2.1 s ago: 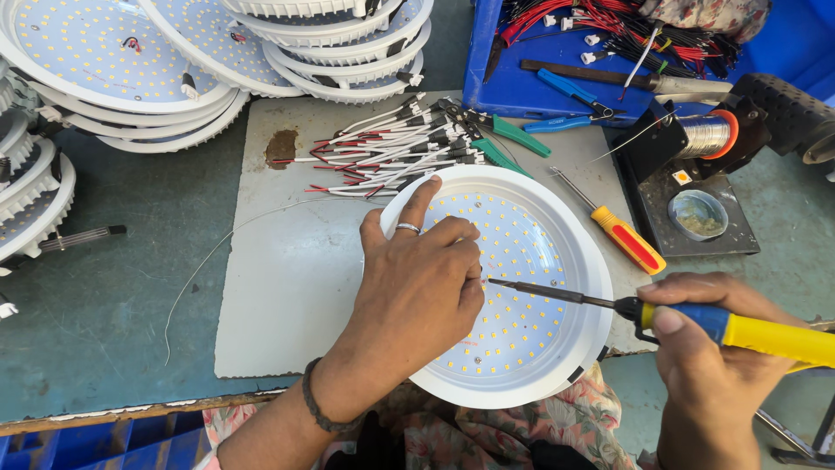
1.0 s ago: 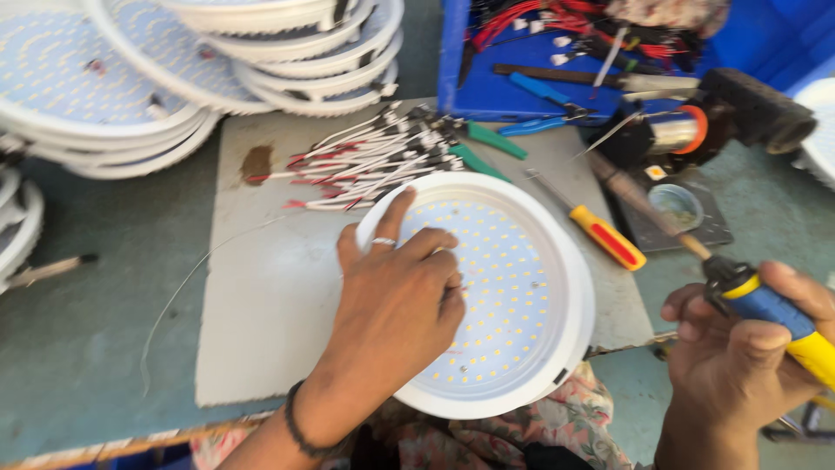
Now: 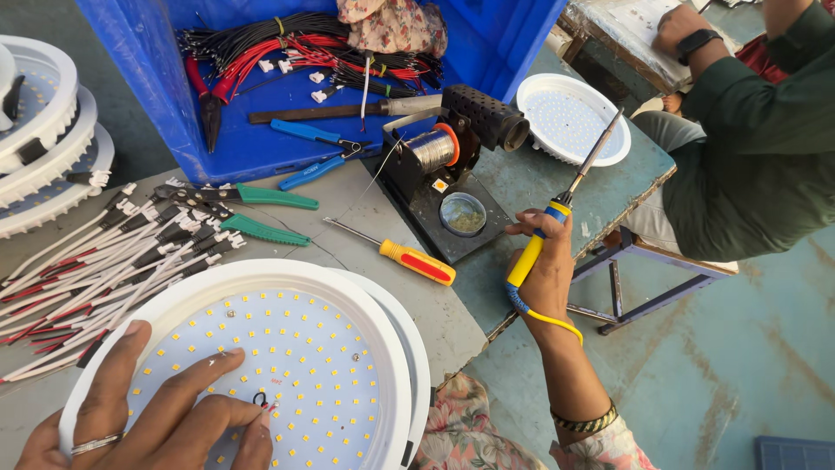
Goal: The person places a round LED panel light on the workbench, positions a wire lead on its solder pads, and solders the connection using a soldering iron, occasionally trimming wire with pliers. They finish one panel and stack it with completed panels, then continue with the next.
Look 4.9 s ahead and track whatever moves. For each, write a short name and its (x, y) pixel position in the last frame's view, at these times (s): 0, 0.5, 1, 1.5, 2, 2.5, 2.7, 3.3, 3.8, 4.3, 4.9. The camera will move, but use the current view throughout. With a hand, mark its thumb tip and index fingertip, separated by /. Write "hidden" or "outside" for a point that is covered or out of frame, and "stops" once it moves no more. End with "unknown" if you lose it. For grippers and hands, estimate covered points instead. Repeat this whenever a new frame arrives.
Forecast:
yellow and blue soldering iron: (553, 219) (547, 218) (579, 225) (387, 322) (357, 330) (407, 330) (521, 310) (582, 274) (542, 298) (499, 278) (526, 279)
round white LED panel light: (248, 398) (253, 399) (262, 411) (261, 441) (262, 434) (258, 440) (264, 438) (265, 446) outside outside outside
left hand: (247, 430)/(230, 420) (251, 431)/(235, 413) (266, 421)/(258, 391) (230, 452)/(248, 433) (234, 442)/(251, 437) (229, 456)/(248, 447) (243, 450)/(254, 428) (264, 457)/(254, 458) outside outside outside
right hand: (521, 249)/(533, 217) (516, 253)/(528, 219) (535, 286)/(583, 220) (396, 408)/(359, 375) (373, 410)/(325, 384) (384, 392)/(387, 354) (520, 380)/(536, 283) (598, 279)/(590, 265) (551, 301)/(541, 286) (493, 273)/(492, 265) (524, 275)/(517, 268)

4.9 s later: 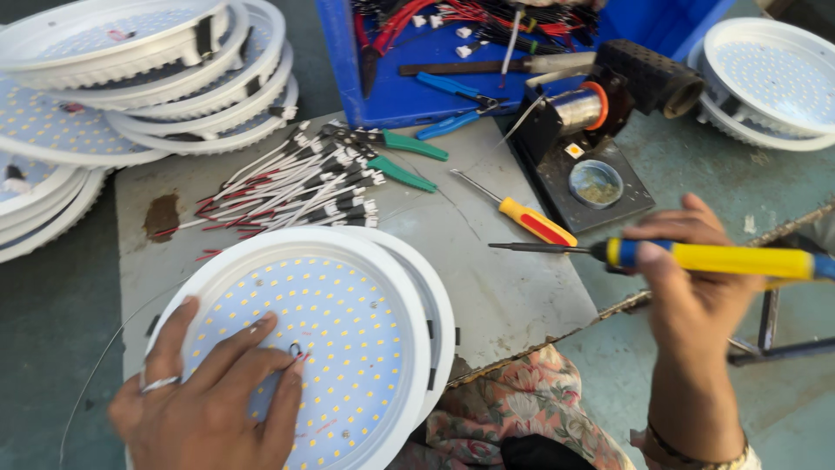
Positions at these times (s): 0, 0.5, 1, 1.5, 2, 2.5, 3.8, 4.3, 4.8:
yellow and blue soldering iron: (646, 255) (590, 286) (561, 293) (555, 290) (557, 289) (562, 293) hidden hidden hidden
round white LED panel light: (294, 352) (113, 451) (101, 445) (98, 448) (103, 456) (102, 454) hidden outside outside
left hand: (286, 365)/(275, 363) (339, 345)/(336, 334) (334, 344)/(334, 334) (335, 343)/(334, 329) (339, 346)/(336, 328) (338, 343)/(336, 327) (13, 334)/outside unknown
right hand: (644, 250)/(637, 242) (606, 298)/(589, 285) (568, 300)/(555, 285) (565, 297)/(554, 284) (563, 295)/(554, 282) (570, 303)/(557, 285) unknown

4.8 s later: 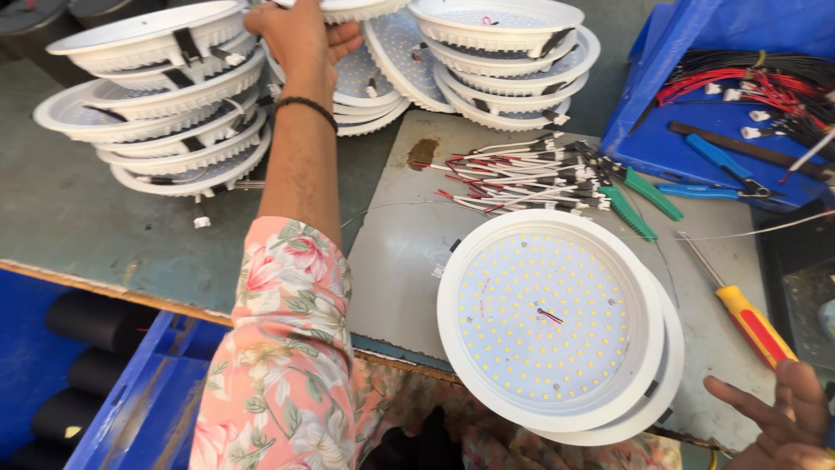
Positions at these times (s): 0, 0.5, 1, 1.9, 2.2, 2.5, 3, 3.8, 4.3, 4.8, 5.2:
yellow and blue soldering iron: hidden outside (812, 439) (736, 345) (700, 356) (742, 304) outside (829, 385) (747, 394) (736, 393) (721, 384)
round white LED panel light: (337, 7) (340, 25) (316, 35) (360, 57) (360, 57) (360, 57) (360, 57) hidden hidden hidden hidden
round white LED panel light: (548, 316) (548, 316) (548, 316) (541, 326) (547, 340) (580, 345) (574, 357) (566, 392) (556, 377) stops
round white LED panel light: (663, 385) (663, 385) (663, 385) (618, 435) (615, 371) (613, 328) (610, 260) stops
left hand: outside outside (325, 18)/outside (535, 323)/(540, 329) (569, 359)/(544, 351) (591, 310)/(578, 306) (573, 350)/(576, 345) (575, 378)/(571, 376) (568, 371)/(570, 369) stops
right hand: (788, 435)/(773, 394) outside (710, 469)/(822, 442) (634, 375)/(720, 342) (628, 387)/(676, 354) (674, 360)/(726, 302) (711, 430)/outside (698, 437)/(831, 381) (638, 447)/(703, 402) (640, 448)/(693, 396) (639, 449)/(678, 387)

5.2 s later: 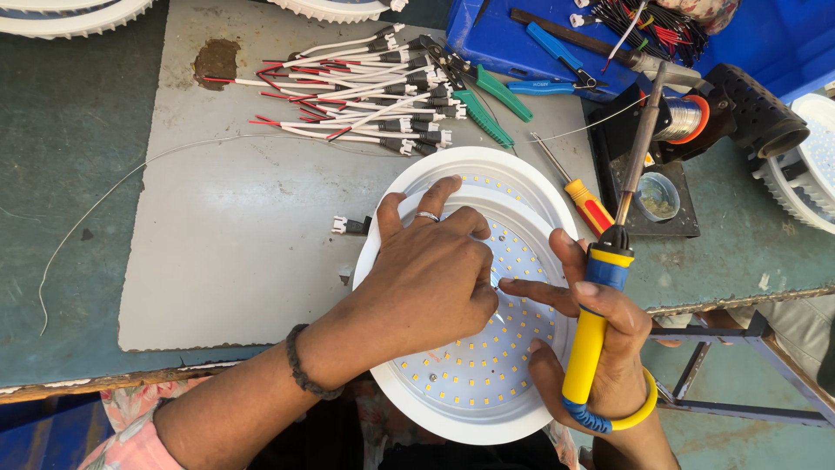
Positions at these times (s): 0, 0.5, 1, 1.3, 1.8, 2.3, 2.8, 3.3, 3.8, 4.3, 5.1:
yellow and blue soldering iron: (604, 274) (602, 272) (603, 278) (590, 281) (578, 286) (581, 287) (660, 254) (670, 313) (664, 205) (655, 219) (645, 236)
round white LED panel light: (467, 312) (467, 312) (467, 312) (466, 312) (464, 314) (464, 314) (469, 319) (472, 318) (480, 278) (482, 279) (470, 285)
left hand: (475, 297)/(471, 292) (472, 297)/(471, 292) (474, 296)/(471, 291) (471, 296)/(471, 291) (470, 296)/(471, 289) (470, 294)/(466, 293) (473, 294)/(471, 295) (468, 293)/(463, 287) (472, 272)/(483, 269) (477, 285)/(476, 286) (458, 283)/(448, 292)
right hand: (540, 347)/(578, 290) (541, 346)/(576, 292) (541, 346)/(577, 294) (537, 351)/(559, 297) (536, 353)/(550, 311) (536, 352)/(553, 307) (587, 329)/(666, 254) (557, 346)/(676, 320) (581, 273)/(676, 210) (575, 276)/(666, 228) (560, 279)/(648, 241)

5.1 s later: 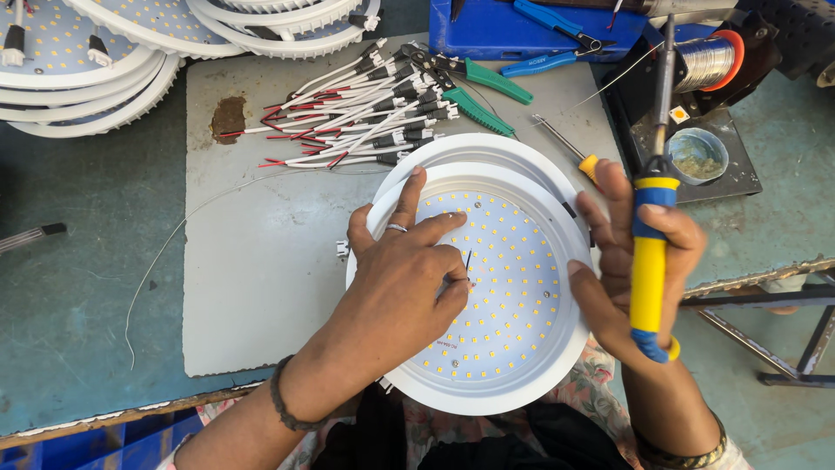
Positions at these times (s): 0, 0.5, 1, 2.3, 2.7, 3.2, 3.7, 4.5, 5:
yellow and blue soldering iron: (654, 209) (755, 324) (681, 310) (677, 322) (699, 293) (629, 257) (673, 288) (709, 244) (723, 246)
round white LED panel light: (470, 287) (471, 285) (471, 285) (471, 287) (470, 288) (467, 289) (448, 271) (496, 262) (487, 264)
left hand: (459, 285)/(452, 296) (457, 284)/(449, 288) (456, 281)/(451, 284) (451, 290)/(449, 297) (454, 293)/(450, 300) (406, 429)/(390, 373) (371, 314)/(353, 286) (479, 270)/(490, 248) (478, 259)/(473, 242)
right hand: (573, 266)/(647, 217) (790, 345)/(748, 302) (690, 315)/(674, 296) (681, 331)/(673, 309) (725, 344)/(710, 272) (624, 309)/(652, 243) (652, 339)/(693, 281) (722, 290)/(726, 233) (757, 291)/(752, 225)

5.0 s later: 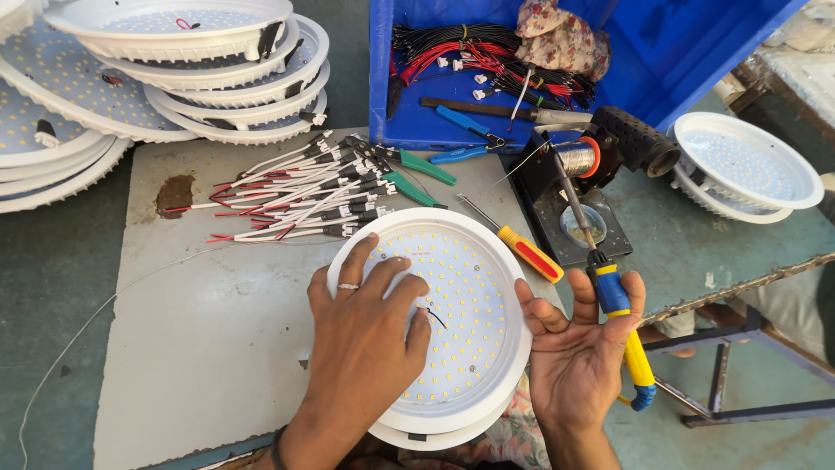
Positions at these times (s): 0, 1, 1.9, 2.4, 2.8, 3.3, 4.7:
yellow and blue soldering iron: (612, 291) (625, 305) (590, 285) (597, 327) (646, 329) (602, 335) (588, 340)
left hand: (420, 314)/(415, 299) (440, 326)/(443, 324) (438, 323)/(430, 329) (430, 337)/(418, 339) stops
right hand: (640, 326)/(629, 274) (655, 345)/(639, 303) (581, 321)/(600, 278) (586, 364)/(603, 324) (655, 350)/(650, 313) (596, 342)/(588, 322) (568, 341)/(570, 322)

